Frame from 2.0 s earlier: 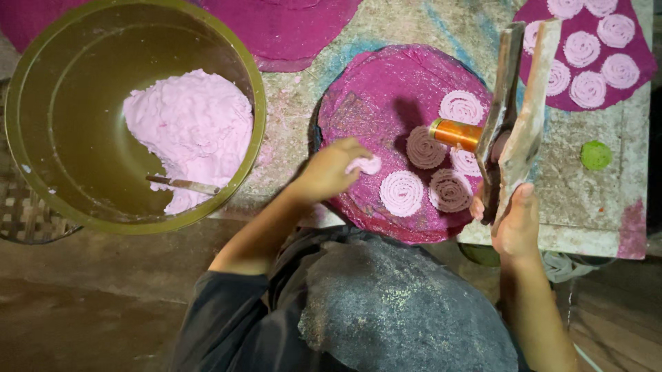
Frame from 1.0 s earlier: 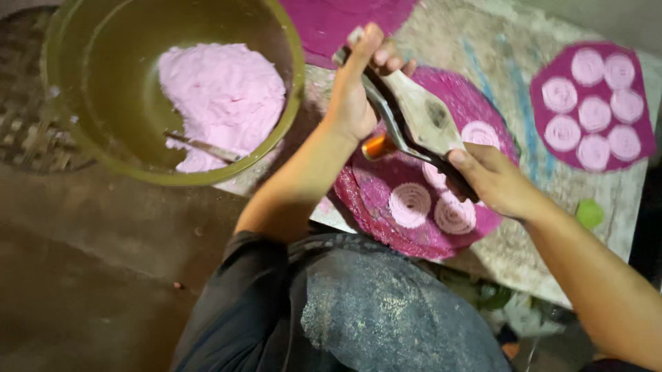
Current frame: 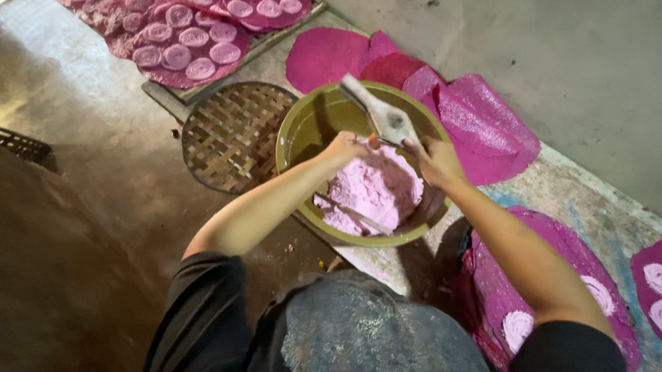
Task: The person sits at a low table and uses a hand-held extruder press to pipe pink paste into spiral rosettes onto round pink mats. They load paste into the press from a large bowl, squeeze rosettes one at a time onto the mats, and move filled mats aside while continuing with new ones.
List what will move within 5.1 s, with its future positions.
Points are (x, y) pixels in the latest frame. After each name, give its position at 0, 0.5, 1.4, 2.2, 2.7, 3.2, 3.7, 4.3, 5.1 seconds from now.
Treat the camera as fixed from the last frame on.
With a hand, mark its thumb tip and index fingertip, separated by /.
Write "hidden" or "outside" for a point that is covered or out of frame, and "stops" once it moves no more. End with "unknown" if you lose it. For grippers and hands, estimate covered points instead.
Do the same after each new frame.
hand-held extruder press with orange nozzle: (389, 121) (378, 230) (338, 168) (313, 156) (311, 156) (313, 153) (350, 170) (342, 130) (354, 144)
thin flat spatula: (354, 214) (354, 214) (354, 214) (354, 214) (362, 221) (371, 229) (402, 164) (376, 129) (400, 158)
left hand: (380, 121)/(373, 136) (365, 226)/(377, 232) (331, 198)/(334, 202) (320, 171)/(307, 145) (324, 169)/(309, 144) (326, 169)/(313, 145) (352, 190)/(353, 158) (346, 144)/(336, 113) (354, 152)/(352, 132)
right hand: (396, 134)/(411, 145) (417, 227)/(420, 220) (361, 180)/(366, 145) (347, 159)/(358, 128) (388, 192)/(383, 188) (393, 246)/(380, 234) (416, 175)/(406, 171) (392, 165)/(383, 135) (415, 170)/(408, 164)

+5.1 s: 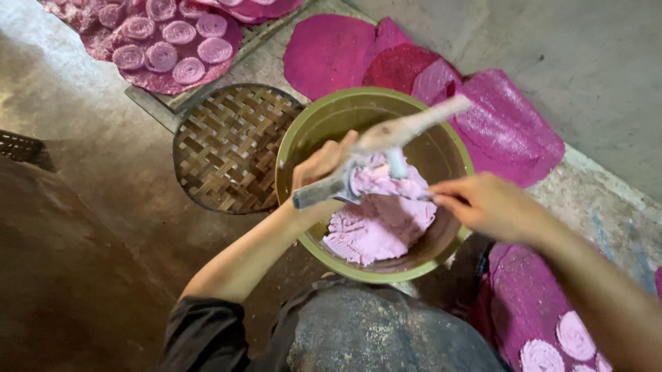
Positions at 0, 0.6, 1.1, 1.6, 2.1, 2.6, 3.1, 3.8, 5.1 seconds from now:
hand-held extruder press with orange nozzle: (362, 165) (352, 177) (350, 175) (329, 142) (343, 132) (368, 157) (571, 358) outside (622, 325)
thin flat spatula: (416, 194) (389, 191) (377, 186) (371, 162) (369, 176) (378, 238) stops
left hand: (362, 173)/(359, 152) (348, 195)/(350, 172) (345, 195)/(351, 156) (333, 155)/(329, 141) (343, 149)/(333, 116) (361, 196)/(365, 184) (550, 360)/(531, 326) outside (547, 210)/(581, 236)
right hand: (432, 202)/(423, 192) (453, 210)/(438, 199) (445, 217)/(433, 202) (399, 193)/(399, 165) (377, 194)/(378, 175) (440, 195)/(452, 145) outside outside outside

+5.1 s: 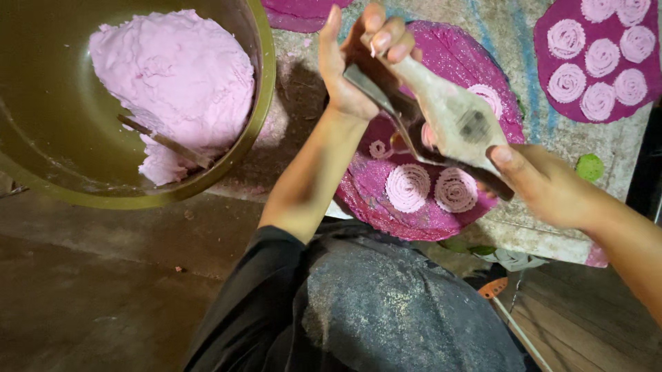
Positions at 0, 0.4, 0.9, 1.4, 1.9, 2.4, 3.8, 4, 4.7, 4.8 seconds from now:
hand-held extruder press with orange nozzle: (445, 122) (436, 130) (424, 131) (414, 121) (458, 105) (454, 102) (539, 135) (542, 131) (449, 123) (481, 116)
round pink mat with rosettes: (429, 126) (429, 126) (429, 126) (429, 126) (429, 126) (429, 126) (416, 128) (417, 129) (432, 122) (427, 117)
left hand: (330, 9)/(371, 30) (316, 25)/(357, 47) (305, 21)/(350, 45) outside/(344, 19) outside/(399, 8) (400, 114)/(414, 90) (352, 87)/(323, 46) (350, 98)/(339, 65) (356, 37)/(375, 23) (366, 79)/(325, 41)
right hand: (493, 149)/(480, 185) (489, 159)/(469, 198) (475, 160)/(457, 201) (463, 151)/(441, 181) (506, 136)/(491, 173) (496, 132)/(476, 154) (588, 196)/(515, 153) (583, 190)/(513, 156) (490, 143)/(461, 177) (524, 144)/(479, 163)

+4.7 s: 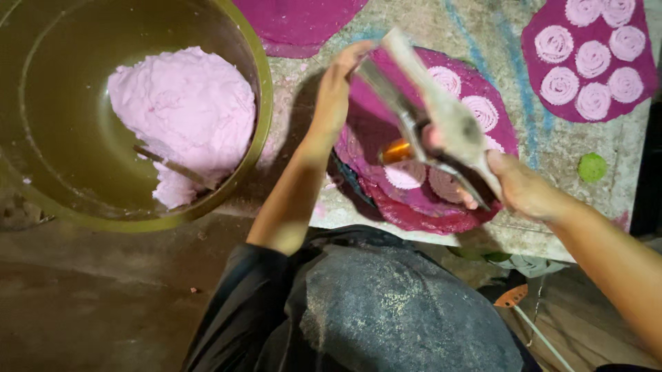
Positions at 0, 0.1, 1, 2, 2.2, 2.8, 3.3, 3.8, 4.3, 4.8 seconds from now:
hand-held extruder press with orange nozzle: (443, 132) (472, 124) (592, 188) (431, 126) (441, 112) (437, 107) (432, 96) (449, 92) (463, 107) (472, 101)
left hand: (346, 60)/(364, 45) (360, 97)/(320, 64) (364, 191)/(368, 182) (350, 34)/(373, 61) (353, 15)/(381, 44) outside/(377, 26) outside/(373, 19) outside/(393, 12) (384, 14)/(409, 36) (424, 110)/(437, 94)
right hand: (483, 149)/(459, 183) (516, 148)/(475, 169) (614, 245)/(536, 208) (465, 147)/(456, 168) (474, 137)/(468, 160) (478, 135)/(468, 162) (471, 126)/(460, 155) (486, 116)/(477, 145) (501, 131)/(494, 163) (506, 132)/(498, 159)

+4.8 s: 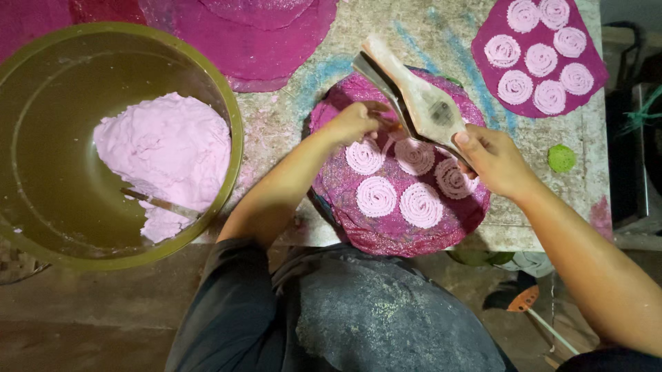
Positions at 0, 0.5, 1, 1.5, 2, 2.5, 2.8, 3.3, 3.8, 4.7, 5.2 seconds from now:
hand-held extruder press with orange nozzle: (426, 111) (438, 106) (479, 127) (520, 122) (298, 301) (150, 265) (90, 214) (53, 192) (40, 190) (107, 186) (80, 178)
thin flat spatula: (161, 204) (161, 204) (161, 204) (161, 204) (161, 204) (161, 204) (171, 205) (186, 207) (201, 208) (87, 203) (75, 190)
left hand: (388, 124)/(398, 109) (359, 131)/(367, 121) (346, 144)/(360, 135) (202, 141)/(165, 115) (318, 311)/(312, 295) (105, 268)/(119, 252) (52, 254)/(94, 230) (80, 198)/(39, 183) (73, 196)/(20, 181) (119, 202)/(108, 175) (95, 190)/(65, 163)
right hand: (459, 134)/(460, 160) (468, 134)/(452, 156) (511, 166)/(468, 164) (555, 169)/(504, 156) (357, 279)/(342, 236) (229, 294)/(244, 257) (143, 118)/(95, 122) (214, 166)/(212, 159) (234, 211)/(204, 205) (145, 198)/(118, 192) (137, 185)/(117, 177)

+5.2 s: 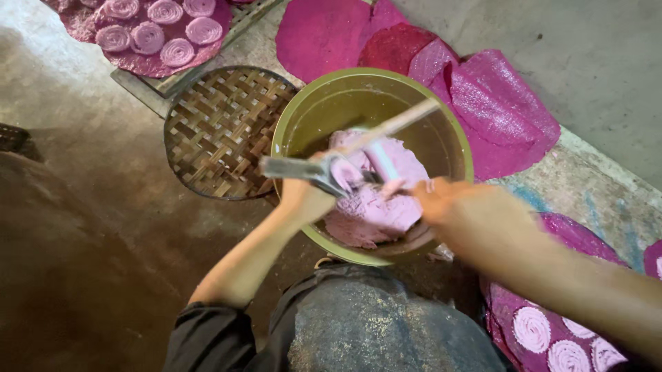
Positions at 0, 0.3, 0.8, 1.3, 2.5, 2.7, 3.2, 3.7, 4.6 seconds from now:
hand-held extruder press with orange nozzle: (343, 167) (351, 167) (339, 146) (332, 126) (376, 222) (393, 215) (658, 353) outside (644, 328)
thin flat spatula: (388, 187) (390, 176) (328, 134) (363, 169) hidden hidden (375, 216) stops
round pink mat with rosettes: (559, 305) (559, 305) (559, 305) (559, 305) (559, 305) (559, 305) (572, 306) (549, 300) (647, 307)
left hand: (346, 181)/(344, 151) (355, 183)/(353, 154) (344, 152)/(335, 125) (337, 141)/(312, 98) (377, 239)/(383, 207) (391, 243)/(404, 210) (540, 257)/(546, 216) (487, 260)/(477, 233) (616, 247)/(641, 238)
right hand: (438, 213)/(425, 198) (444, 194)/(428, 178) (393, 189)/(366, 151) (388, 202)/(383, 179) (399, 246)/(411, 222) (442, 267)/(477, 196) outside/(618, 341) outside outside/(612, 363)

